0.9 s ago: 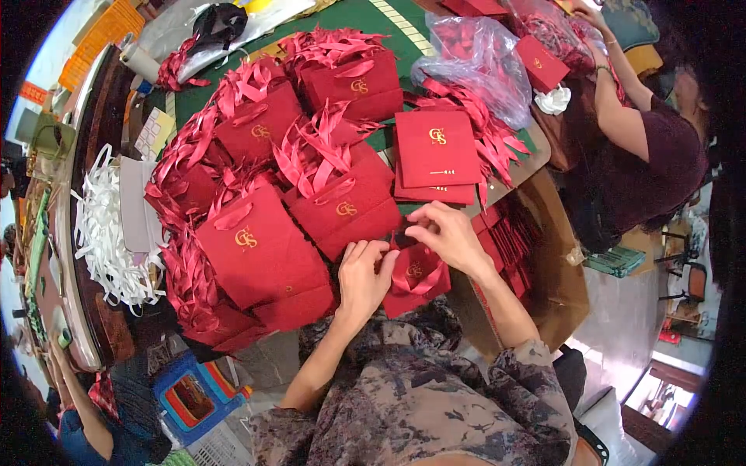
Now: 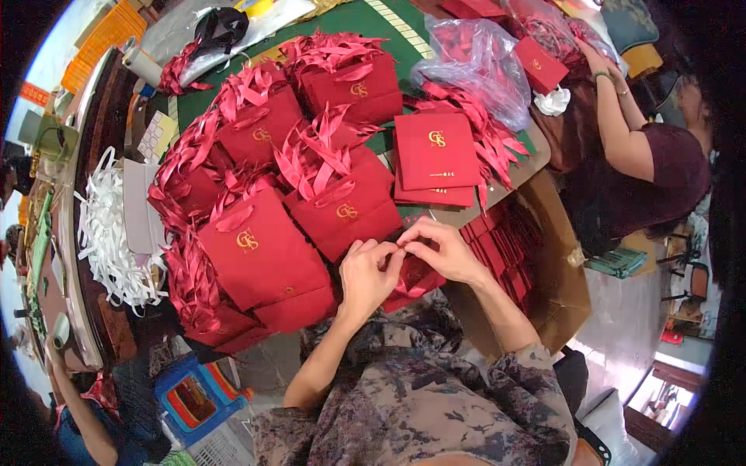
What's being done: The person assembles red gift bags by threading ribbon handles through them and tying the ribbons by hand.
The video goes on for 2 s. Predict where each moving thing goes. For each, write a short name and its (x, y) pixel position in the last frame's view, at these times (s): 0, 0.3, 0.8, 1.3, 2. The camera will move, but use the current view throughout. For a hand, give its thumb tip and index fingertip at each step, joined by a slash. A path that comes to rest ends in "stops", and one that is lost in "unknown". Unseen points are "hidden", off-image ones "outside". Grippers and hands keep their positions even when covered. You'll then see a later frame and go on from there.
small red gift bag with ribbon handles: (414, 280) (417, 270) (428, 296) (423, 315) (402, 273)
left hand: (399, 251)/(395, 251) (386, 255)/(380, 229) (412, 295)/(399, 264) (408, 313)/(400, 278) (377, 273)/(368, 247)
right hand: (409, 247)/(406, 242) (428, 234)/(425, 233) (434, 235)/(432, 237) (431, 213)/(429, 213) (415, 311)/(415, 282)

